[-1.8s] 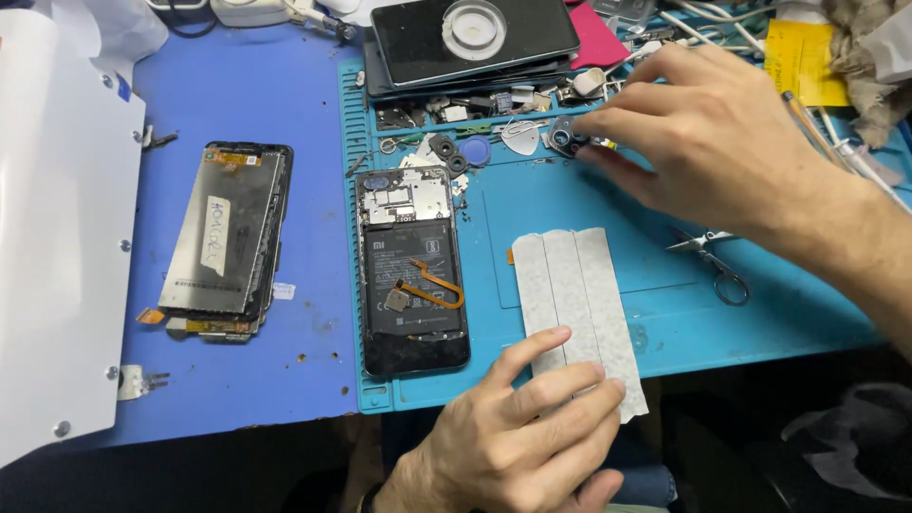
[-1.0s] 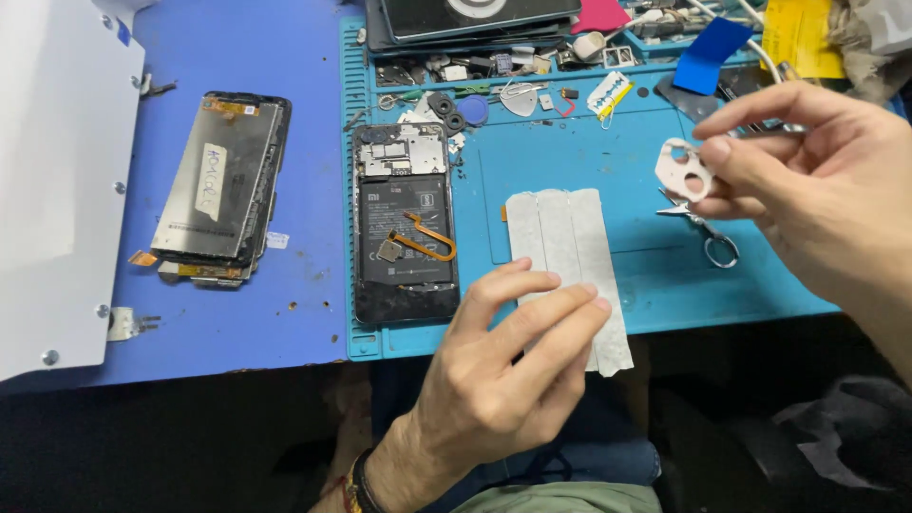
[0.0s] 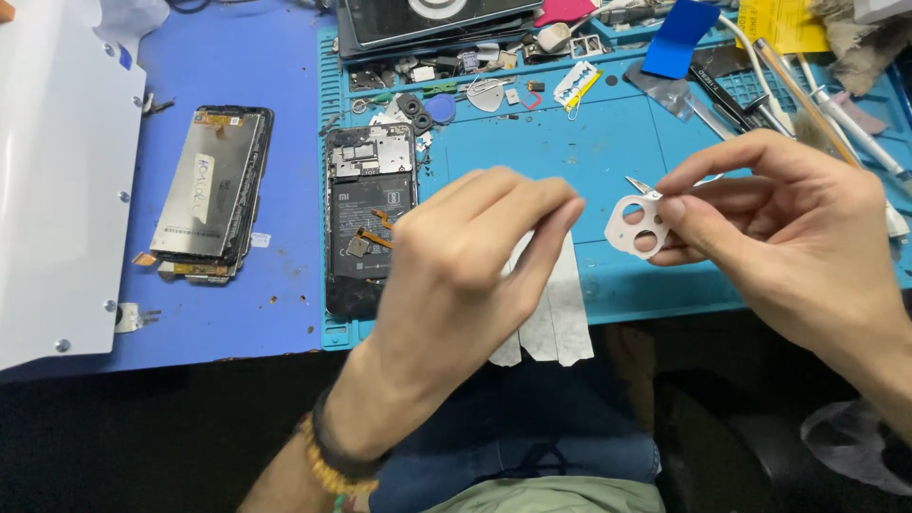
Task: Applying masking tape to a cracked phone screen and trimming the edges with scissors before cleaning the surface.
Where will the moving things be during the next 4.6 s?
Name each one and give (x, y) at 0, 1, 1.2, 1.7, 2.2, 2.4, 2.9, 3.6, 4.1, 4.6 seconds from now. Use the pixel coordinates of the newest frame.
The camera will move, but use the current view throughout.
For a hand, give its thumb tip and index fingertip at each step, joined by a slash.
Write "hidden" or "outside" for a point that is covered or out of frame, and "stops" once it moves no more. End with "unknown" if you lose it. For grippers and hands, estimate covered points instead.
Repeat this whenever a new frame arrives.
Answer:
small white-and-black camera lens cover with holes: (638, 225) (635, 263) (638, 277) (613, 294) (627, 285) (622, 284) (554, 285) (524, 190) (532, 286) (519, 196)
left hand: (576, 213)/(564, 225) (238, 412)/(234, 426) (352, 422)/(357, 401) (535, 352)/(551, 335) (531, 333)/(542, 327) (530, 325)/(538, 320) (518, 335)/(536, 327) (517, 331)/(530, 334) stops
right hand: (661, 208)/(668, 193) (652, 295)/(623, 238) (658, 285)/(628, 253) (641, 318)/(607, 282) (665, 329)/(625, 287) (648, 328)/(617, 284) (610, 334)/(560, 296) (569, 246)/(527, 221) (584, 332)/(536, 281) (560, 264)/(525, 235)

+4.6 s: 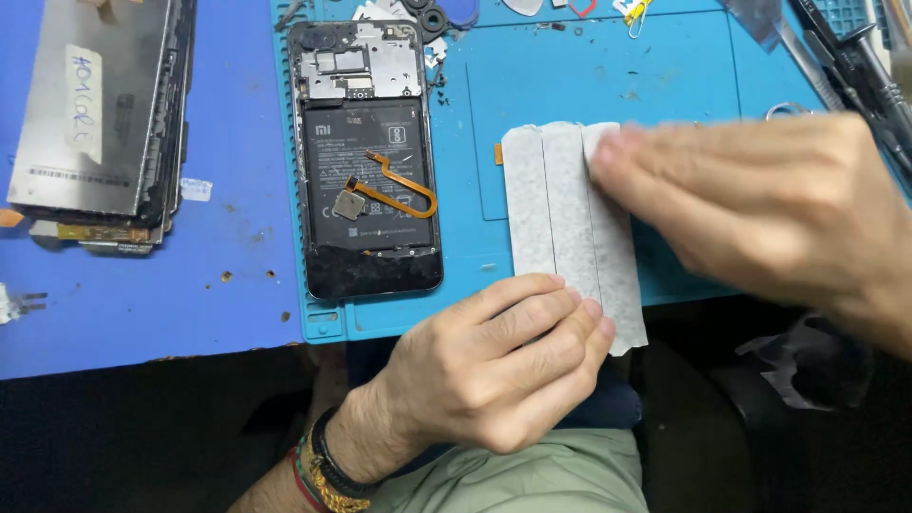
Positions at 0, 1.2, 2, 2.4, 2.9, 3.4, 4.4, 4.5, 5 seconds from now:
small white-and-black camera lens cover with holes: (600, 148) (602, 141) (593, 193) (596, 149) (572, 155) (569, 271) (558, 213) (578, 272) (585, 261)
left hand: (602, 344)/(603, 337) (600, 343)/(595, 345) (588, 352)/(579, 350) (588, 349)/(581, 351) (589, 351)/(582, 351) (578, 371)/(559, 382) (574, 379)/(560, 379) (580, 367)/(547, 388) (579, 369)/(561, 383)
right hand: (653, 246)/(600, 203) (652, 224)/(611, 188) (649, 254)/(593, 211) (655, 250)/(597, 198) (631, 215)/(580, 193) (638, 320)/(571, 257) (610, 299)/(567, 246) (630, 348)/(593, 295) (579, 294)/(578, 235)

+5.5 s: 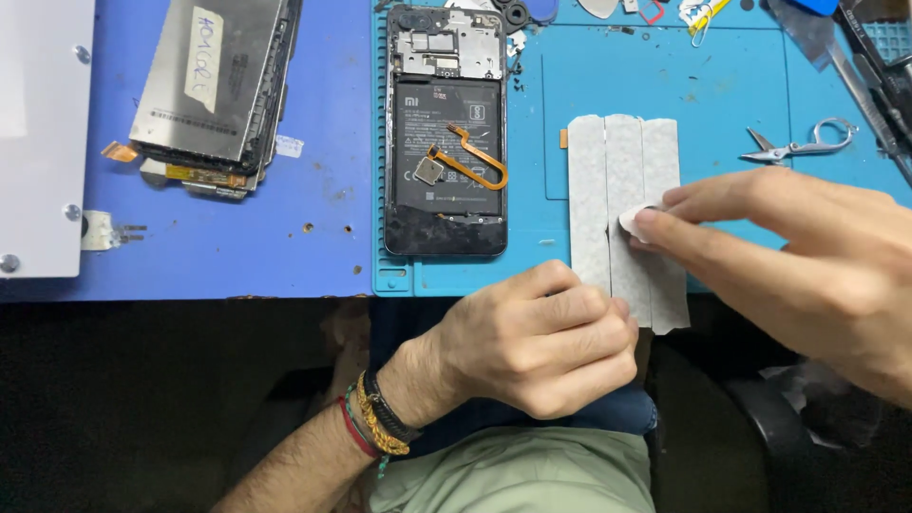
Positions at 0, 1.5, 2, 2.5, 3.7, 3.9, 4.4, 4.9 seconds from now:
small white-and-black camera lens cover with holes: (641, 222) hidden hidden (591, 258) (580, 242) (590, 248) (592, 221) (579, 128)
left hand: (634, 336)/(608, 351) (590, 292)/(586, 287) (586, 295)/(579, 306) (589, 311)/(573, 329) (587, 286)/(557, 343) (589, 305)/(566, 339) (593, 294)/(574, 330) (590, 292)/(572, 326)

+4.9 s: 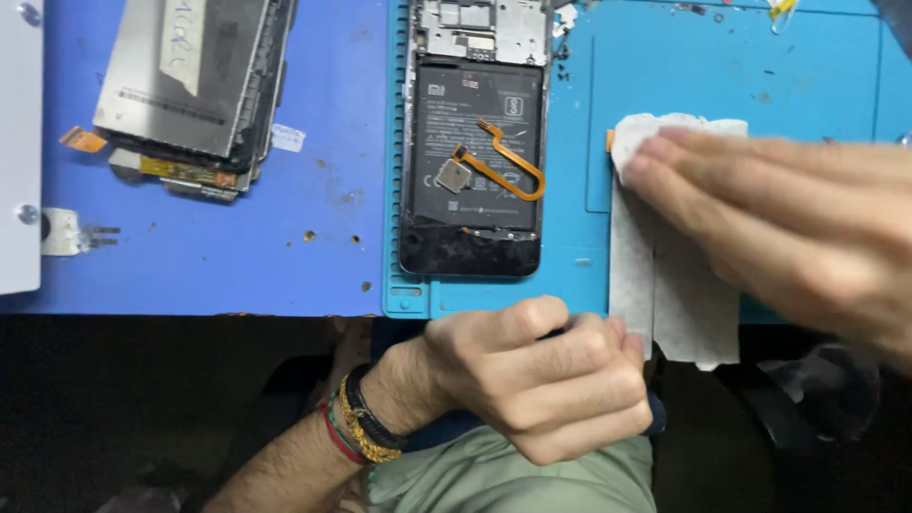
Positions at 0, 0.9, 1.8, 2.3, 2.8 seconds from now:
small white-and-black camera lens cover with holes: (637, 148) (644, 147) (632, 235) (650, 145) (789, 133)
right hand: (698, 236)/(632, 185) (717, 234)/(650, 181) (723, 302)/(643, 236) (704, 237)/(647, 192) (813, 130)/(810, 81)

